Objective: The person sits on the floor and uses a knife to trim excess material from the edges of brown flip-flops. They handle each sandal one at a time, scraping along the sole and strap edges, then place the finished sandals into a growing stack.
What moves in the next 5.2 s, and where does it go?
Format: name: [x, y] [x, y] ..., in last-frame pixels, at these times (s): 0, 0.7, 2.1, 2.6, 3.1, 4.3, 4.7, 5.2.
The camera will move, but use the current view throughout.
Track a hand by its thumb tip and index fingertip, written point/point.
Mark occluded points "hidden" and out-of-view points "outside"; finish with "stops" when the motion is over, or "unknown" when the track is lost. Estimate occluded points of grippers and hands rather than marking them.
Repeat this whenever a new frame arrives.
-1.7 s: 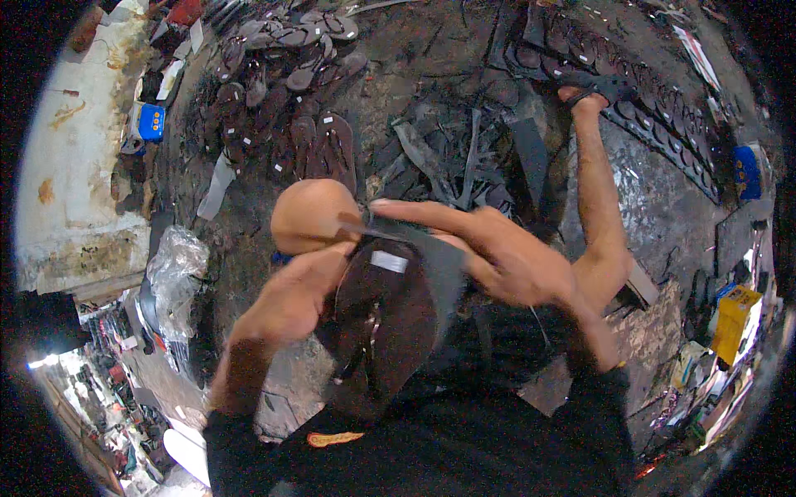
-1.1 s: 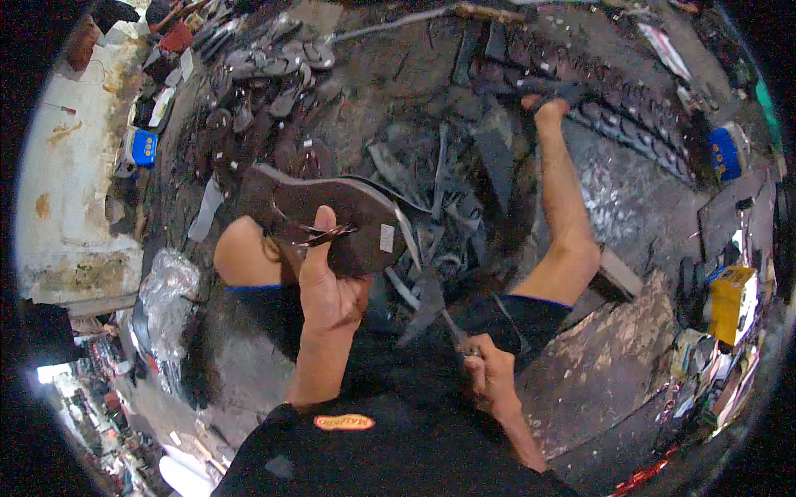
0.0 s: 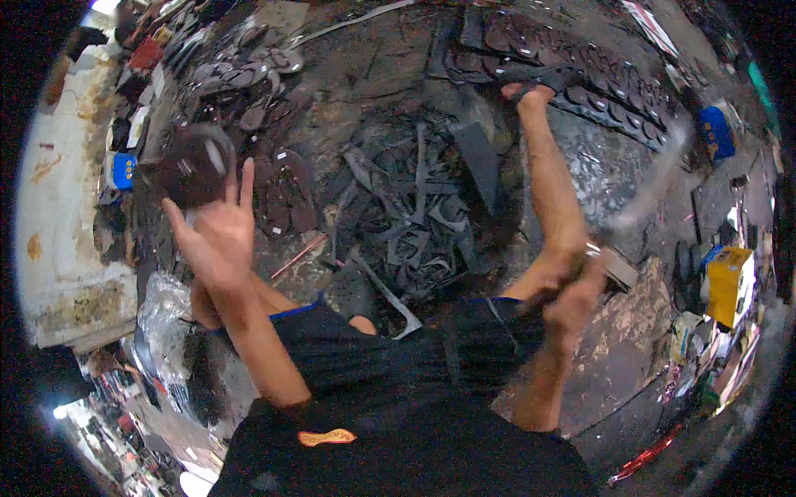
long knife with wooden handle: [618, 226] [607, 241] hidden [418, 223] [381, 317] [441, 306] [380, 268] [385, 327]
brown flip-flop: [197, 164] [229, 125] stops
brown flip-flop: [476, 164] [434, 185] [328, 252] [334, 338] [321, 377] [318, 263] [323, 283] [302, 299]
left hand: [243, 201]/[271, 178] [466, 210]/[465, 188] [357, 297]/[346, 267] [311, 265]/[322, 246] [322, 324]/[321, 301] [364, 281]/[355, 249] [379, 334]/[361, 289] [333, 333]/[322, 307]
right hand: [578, 249]/[552, 247] [583, 274]/[557, 267] [410, 136]/[404, 151] [424, 307]/[420, 290] [430, 351]/[442, 346] [465, 356]/[472, 348] [420, 308]/[424, 290] [424, 367]/[432, 358]

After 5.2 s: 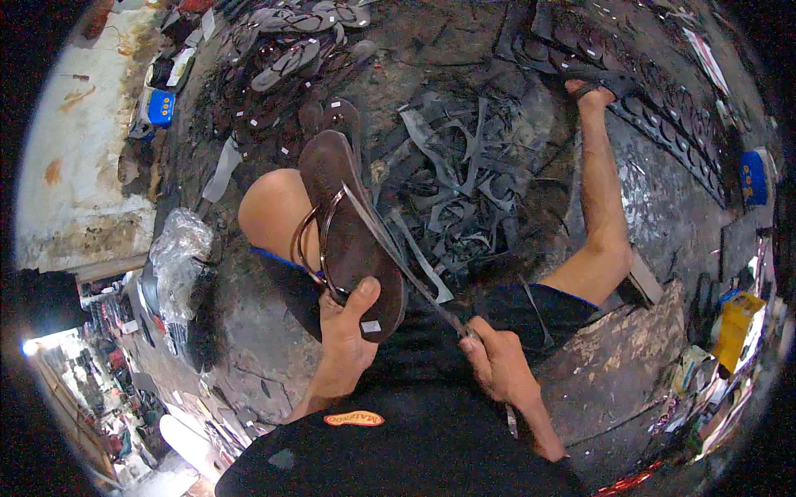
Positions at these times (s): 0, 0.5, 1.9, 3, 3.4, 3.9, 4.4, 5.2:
long knife with wooden handle: [423, 288] hidden [370, 216] [469, 226] [588, 168] [624, 211] [606, 211] [602, 118]
brown flip-flop: [352, 236] [361, 242] [378, 307] [372, 203] [294, 126] hidden hidden hidden
brown flip-flop: [315, 128] [315, 128] [315, 128] hidden hidden [342, 127] [347, 95] outside
brown flip-flop: [343, 118] [343, 118] [343, 118] [343, 118] [343, 118] [343, 118] [351, 65] outside
left hand: [375, 282]/[364, 254] [383, 299]/[373, 263] [394, 246]/[395, 234] [406, 229]/[394, 189] [333, 172]/[331, 133] [322, 131]/[303, 126] [355, 112]/[358, 88] [305, 16]/[294, 1]
right hand: [457, 337]/[465, 330] [417, 195]/[414, 195] [447, 221]/[435, 194] [505, 292]/[513, 284] [581, 218]/[551, 226] [615, 235]/[592, 240] [599, 225]/[578, 229] [544, 150]/[539, 148]

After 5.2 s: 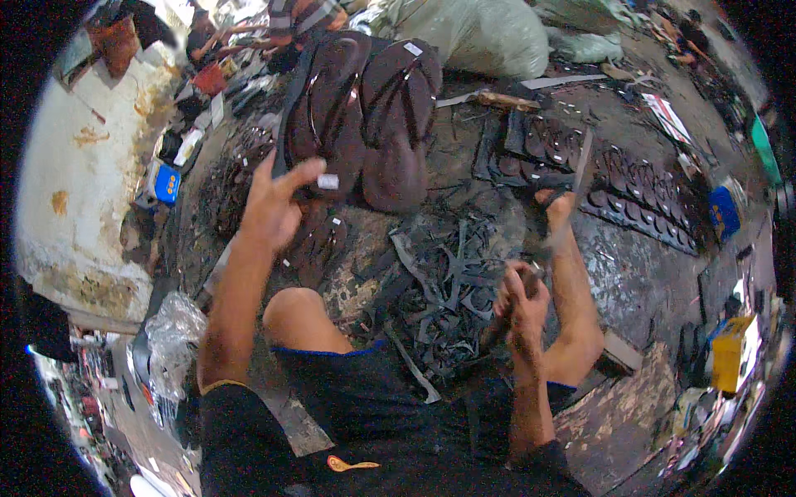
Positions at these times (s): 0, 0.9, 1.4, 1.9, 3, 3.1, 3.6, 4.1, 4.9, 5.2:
long knife with wooden handle: [557, 234] hidden hidden [483, 382] [420, 307] [419, 299] [477, 238] [484, 351] [365, 325] [442, 289]
brown flip-flop: [326, 114] [443, 266] [444, 289] [428, 318] [425, 327] [426, 326] [423, 335] [381, 395] [367, 402] [375, 392]
brown flip-flop: [398, 124] [511, 288] [485, 288] [461, 306] [461, 305] [461, 305] [513, 301] stops
left hand: [318, 172]/[306, 145] [431, 325]/[423, 302] [454, 312]/[437, 298] [428, 319]/[421, 327] [425, 333]/[426, 337] [424, 334]/[426, 337] [419, 380]/[398, 342] [375, 337]/[383, 320] [377, 368]/[375, 344] [377, 348]/[370, 320]
right hand: [508, 272]/[506, 268] [482, 301]/[510, 273] [506, 258]/[503, 266] [481, 405]/[493, 408] [457, 365]/[463, 360] [449, 361]/[457, 358] [456, 268]/[444, 288] [488, 367]/[471, 355] [426, 341]/[434, 342] [399, 360]/[408, 350]

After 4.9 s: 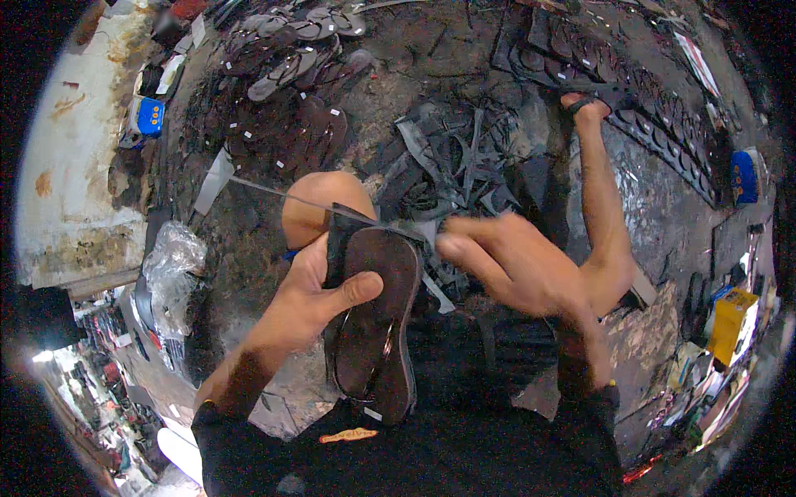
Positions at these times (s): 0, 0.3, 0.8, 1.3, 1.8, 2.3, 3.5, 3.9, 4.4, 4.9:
long knife with wooden handle: [373, 222] [472, 177] [660, 149] [479, 265] [434, 247] [373, 171] [449, 320] [361, 238] [426, 272] [474, 296]
brown flip-flop: [377, 323] [388, 309] [410, 192] [401, 174] [389, 232] [373, 247] [397, 350] [395, 331] [314, 89] [385, 226]
left hand: [391, 281]/[387, 246] [391, 252]/[379, 216] [487, 252]/[476, 223] [424, 155]/[424, 148] [432, 261]/[422, 239] [417, 294]/[401, 260] [385, 286]/[388, 270] [405, 284]/[405, 265] [319, 201]/[310, 181] [427, 259]/[414, 228]
right hand: [453, 243]/[459, 245] [418, 268]/[427, 255] [547, 187]/[549, 178] [488, 327]/[492, 323] [492, 307]/[500, 301] [431, 205]/[444, 199] [487, 370]/[492, 363] [449, 266]/[444, 256] [512, 215]/[493, 221] [494, 352]/[500, 343]

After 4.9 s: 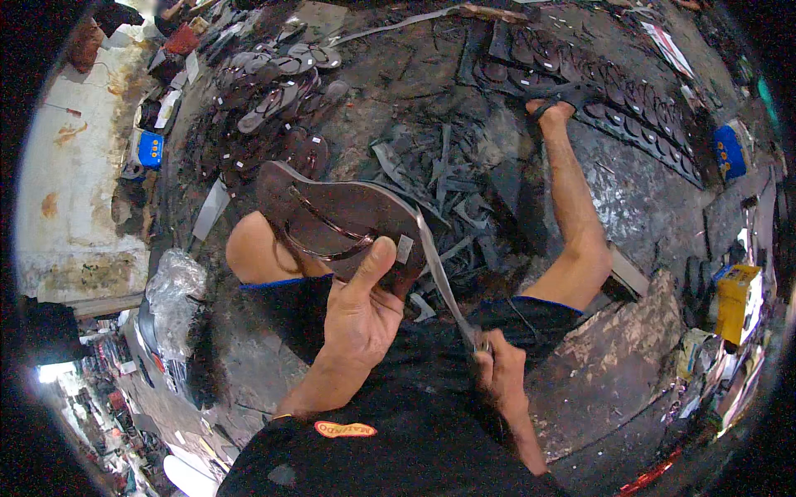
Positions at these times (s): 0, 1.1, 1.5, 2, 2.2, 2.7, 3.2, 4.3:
long knife with wooden handle: [448, 296] [570, 202] [673, 334] [590, 234] [545, 194] [410, 296] [363, 231] [418, 323]
brown flip-flop: [342, 224] [234, 118] hidden hidden hidden hidden hidden hidden
brown flip-flop: [512, 205] [512, 205] [509, 196] [429, 195] [380, 213] [350, 216] [348, 220] [335, 340]
left hand: [379, 249]/[369, 225] [345, 167]/[344, 157] [536, 224]/[495, 207] [451, 216]/[458, 195] [404, 232]/[398, 210] [352, 244]/[356, 224] [345, 237]/[358, 234] [336, 269]/[342, 260]
right hand: [471, 349]/[479, 341] [521, 244]/[517, 250] [660, 333]/[648, 324] [566, 253]/[551, 254] [520, 266]/[504, 258] [452, 358]/[459, 346] [408, 268]/[427, 260] [462, 369]/[460, 358]

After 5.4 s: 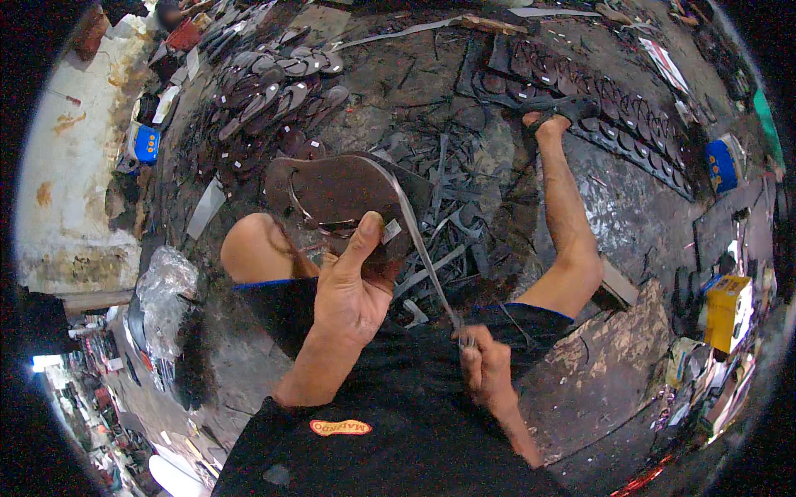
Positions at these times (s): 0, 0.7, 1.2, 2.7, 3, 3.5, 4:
long knife with wooden handle: [435, 283] [381, 240] [354, 256] [370, 251] [330, 235] [542, 147] [449, 253]
brown flip-flop: [338, 205] [344, 248] [334, 271] [341, 321] [349, 315] [400, 168] [357, 223]
left hand: [372, 227]/[358, 206] [383, 300]/[370, 272] [362, 315]/[357, 291] [338, 266]/[340, 250] [361, 260]/[362, 247] [472, 179]/[465, 171] [376, 238]/[370, 215]
right hand: [459, 347]/[461, 335] [423, 289]/[430, 286] [402, 292]/[407, 291] [430, 288]/[437, 277] [403, 234]/[399, 220] [525, 216]/[511, 219] [469, 313]/[475, 307]

